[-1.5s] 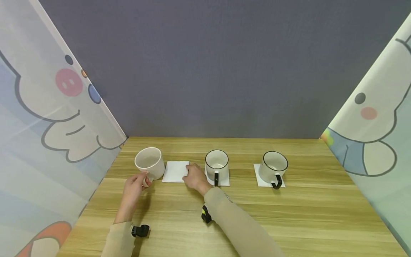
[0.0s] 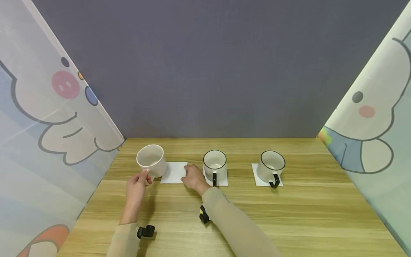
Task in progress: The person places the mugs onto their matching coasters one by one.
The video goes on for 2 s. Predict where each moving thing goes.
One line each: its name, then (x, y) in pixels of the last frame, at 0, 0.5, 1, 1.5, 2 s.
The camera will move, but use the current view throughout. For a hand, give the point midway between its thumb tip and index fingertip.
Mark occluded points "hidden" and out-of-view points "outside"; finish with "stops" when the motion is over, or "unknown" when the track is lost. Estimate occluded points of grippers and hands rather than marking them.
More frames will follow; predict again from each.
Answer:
white mug with pink handle: (152, 161) (160, 161) (167, 163) stops
left hand: (143, 177) (152, 177) (160, 179) (164, 178) (164, 179)
right hand: (180, 177) (180, 179) (180, 177) (181, 177) (184, 186)

